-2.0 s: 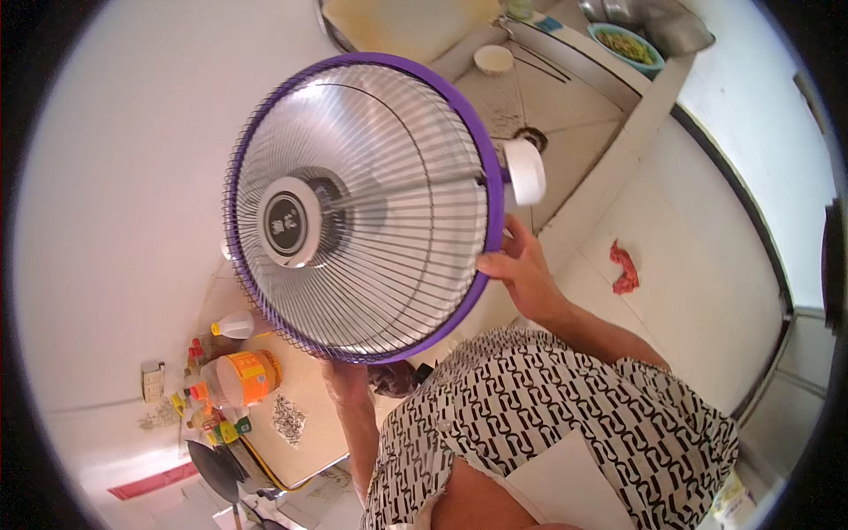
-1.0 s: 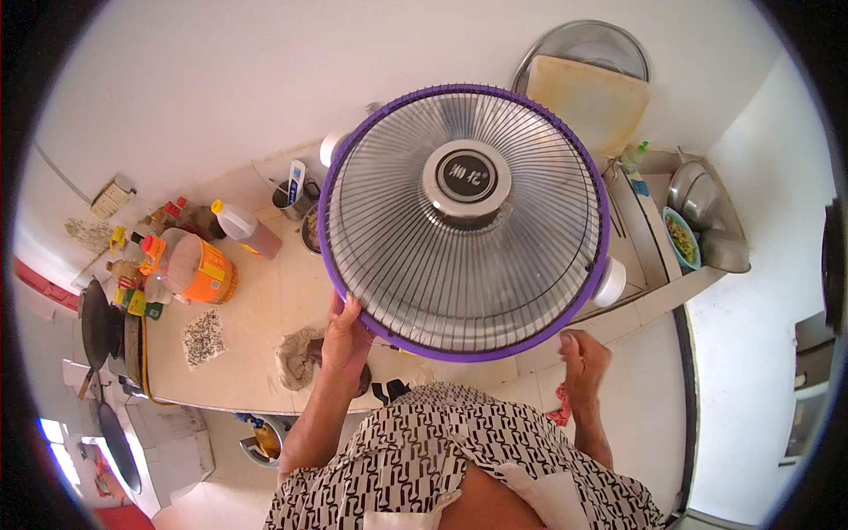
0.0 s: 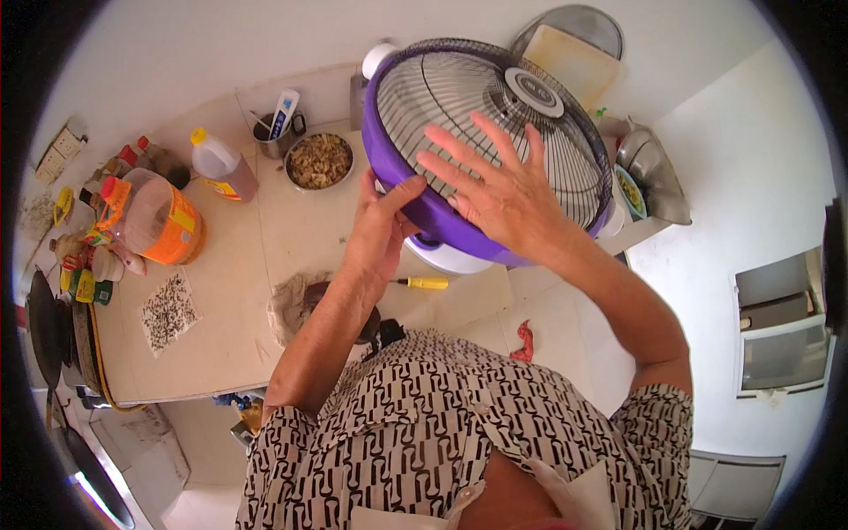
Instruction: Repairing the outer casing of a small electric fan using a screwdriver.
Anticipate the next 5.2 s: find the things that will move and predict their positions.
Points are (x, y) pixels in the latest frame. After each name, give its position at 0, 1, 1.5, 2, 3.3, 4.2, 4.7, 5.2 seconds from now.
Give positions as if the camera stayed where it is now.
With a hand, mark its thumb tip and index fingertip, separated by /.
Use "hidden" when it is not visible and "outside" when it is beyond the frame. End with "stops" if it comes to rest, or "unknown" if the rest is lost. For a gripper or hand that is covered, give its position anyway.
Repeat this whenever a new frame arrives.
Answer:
purple-rimmed electric fan with wire grille: (488, 148) (513, 143) (479, 118) (453, 111) (480, 119) (532, 134) stops
left hand: (420, 174)/(400, 161) (430, 196)/(429, 185) (433, 201)/(424, 187) (397, 184)/(404, 180) (401, 149)/(403, 136) (465, 172)/(444, 147) (459, 178)/(423, 144) (442, 158)/(423, 136)
right hand: (454, 200)/(426, 158) (461, 226)/(437, 194) (422, 197)/(387, 144) (395, 161)/(385, 115) (424, 183)/(409, 141) (464, 144)/(447, 116) (455, 163)/(443, 122) (494, 185)/(476, 118)

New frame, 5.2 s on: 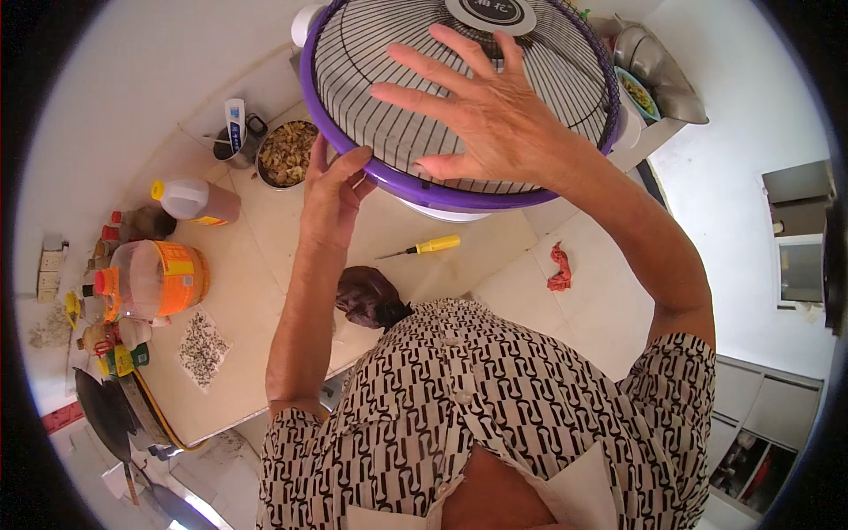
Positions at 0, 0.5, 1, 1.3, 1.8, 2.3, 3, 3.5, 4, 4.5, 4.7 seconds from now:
purple-rimmed electric fan with wire grille: (461, 86) (466, 75) (452, 81) (445, 77) (456, 78) (423, 80) (425, 74) (416, 77) (389, 109) (358, 122) (359, 119)
left hand: (362, 148)/(344, 122) (423, 188)/(384, 157) (441, 175)/(382, 152) (423, 163)/(375, 142) (418, 151)/(369, 131) (405, 150)/(357, 137) (364, 148)/(333, 130) (308, 160)/(297, 134) (264, 222)/(262, 180) (250, 264)/(254, 231) (248, 264)/(255, 230)
right hand: (428, 160)/(380, 96) (411, 158)/(375, 102) (408, 141)/(364, 89) (393, 126)/(355, 74) (437, 142)/(395, 68) (422, 141)/(371, 86) (479, 95)/outside (448, 101)/(397, 39) (396, 155)/(350, 104) (309, 256)/(269, 213) (314, 251)/(275, 208)

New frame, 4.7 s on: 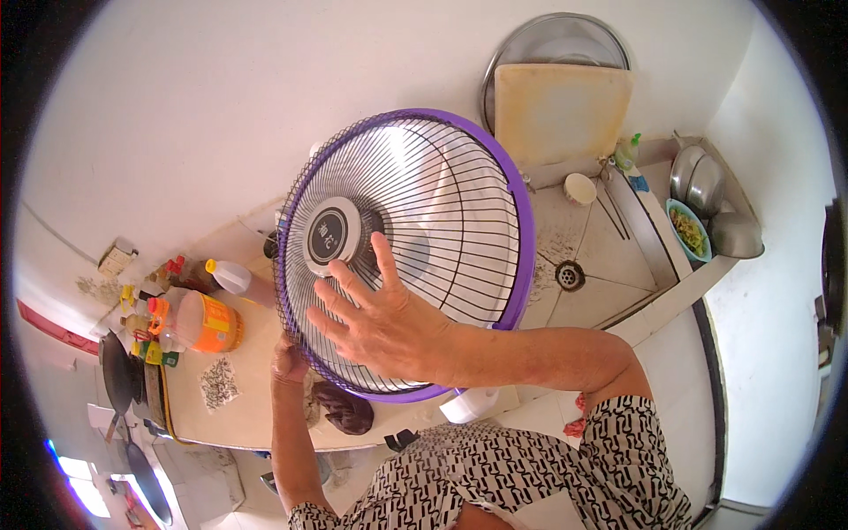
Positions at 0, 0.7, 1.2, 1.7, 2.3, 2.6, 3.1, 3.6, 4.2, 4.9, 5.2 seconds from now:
purple-rimmed electric fan with wire grille: (408, 252) (436, 247) (450, 251) (436, 261) (420, 263) (417, 267) (426, 265) (417, 272) (411, 275) (444, 254) (441, 254)
left hand: (287, 339)/(301, 313) (344, 340)/(343, 302) (377, 337)/(368, 296) (361, 315)/(354, 280) (366, 330)/(352, 299) (403, 355)/(386, 329) (392, 351)/(383, 328) (387, 353)/(379, 331) (409, 362)/(386, 331) (389, 372)/(385, 343) (372, 377)/(372, 350)
right hand: (343, 351)/(321, 309) (437, 323)/(414, 285) (494, 303)/(461, 271) (494, 256)/(463, 228) (481, 242)/(459, 211) (474, 242)/(453, 212) (462, 248)/(440, 220) (457, 256)/(431, 227) (452, 249)/(424, 222) (426, 294)/(414, 267) (410, 397)/(377, 339)

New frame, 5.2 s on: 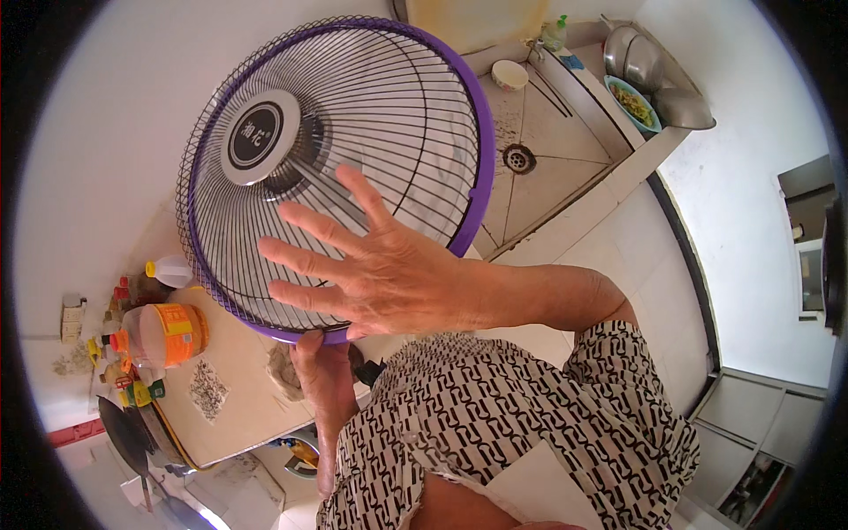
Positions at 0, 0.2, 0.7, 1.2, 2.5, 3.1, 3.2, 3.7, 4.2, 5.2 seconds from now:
purple-rimmed electric fan with wire grille: (338, 179) (330, 180) (290, 207) (275, 217) (344, 157) (349, 158) (349, 157) (358, 141) (348, 141) (371, 132)
left hand: (311, 330)/(307, 300) (301, 335)/(299, 306) (286, 335)/(279, 309) (277, 313)/(282, 289) (329, 235)/(318, 229) (310, 244)/(321, 228) (313, 242)/(322, 227) (294, 222)/(304, 206) (294, 231)/(301, 216) (294, 267)/(288, 231)
right hand: (349, 342)/(288, 296) (327, 330)/(274, 300) (298, 326)/(238, 304) (360, 284)/(273, 259) (364, 241)/(296, 194) (371, 248)/(301, 204) (371, 251)/(302, 205) (378, 240)/(305, 200) (406, 264)/(326, 211) (434, 162)/(418, 85)

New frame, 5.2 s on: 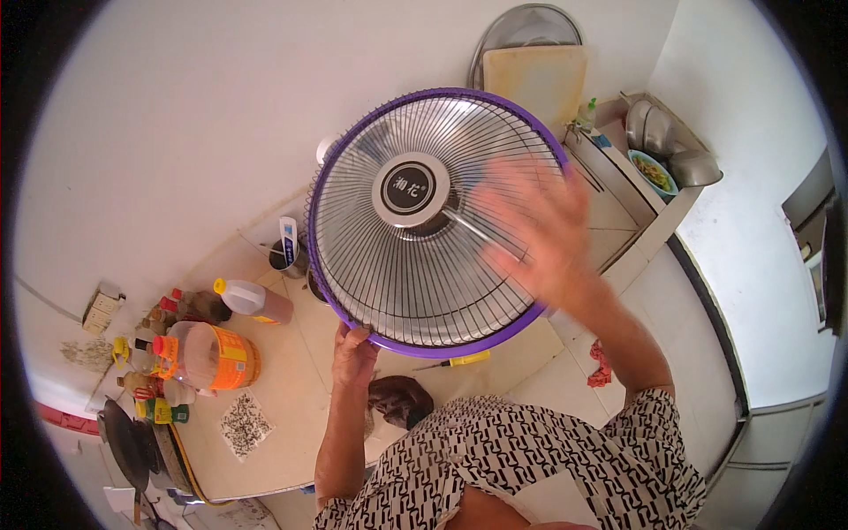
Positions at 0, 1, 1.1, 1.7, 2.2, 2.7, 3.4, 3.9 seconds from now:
purple-rimmed electric fan with wire grille: (437, 223) (466, 194) (464, 196) (479, 191) (486, 187) (487, 186) (494, 185) (485, 186)
left hand: (364, 330)/(360, 299) (425, 311)/(417, 293) (423, 310)/(419, 295) (444, 314)/(434, 292) (450, 316)/(442, 291) (449, 317)/(446, 288) (452, 317)/(447, 286) (446, 314)/(437, 290)
right hand: (492, 255)/(484, 197) (573, 170)/(585, 129) (571, 171)/(586, 130) (600, 168)/(602, 130) (619, 163)/(613, 136) (632, 162)/(624, 144) (640, 164)/(628, 143) (622, 156)/(613, 136)

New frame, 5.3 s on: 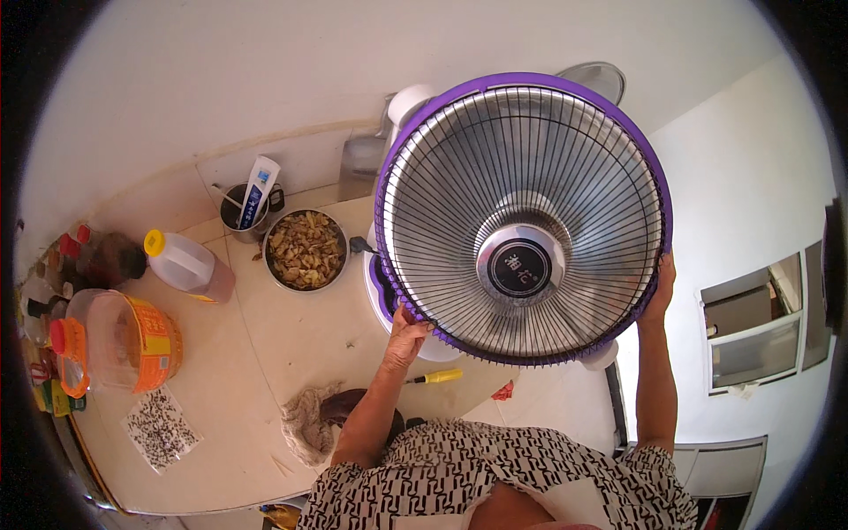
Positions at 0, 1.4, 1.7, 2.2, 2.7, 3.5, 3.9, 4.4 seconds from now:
purple-rimmed electric fan with wire grille: (522, 219) (471, 229) (476, 230) (492, 262) (497, 261) (492, 257) (491, 258) (497, 254)
left hand: (429, 326)/(420, 292) (354, 312)/(353, 285) (377, 295)/(377, 272) (421, 290)/(407, 273) (441, 290)/(422, 275) (425, 292)/(420, 276) (428, 297)/(415, 286) (403, 279)/(422, 279)
right hand: (668, 255)/(653, 236) (595, 215)/(577, 196) (606, 207)/(584, 197) (508, 314)/(508, 268) (484, 319)/(477, 275) (478, 321)/(460, 288) (473, 323)/(449, 282) unknown

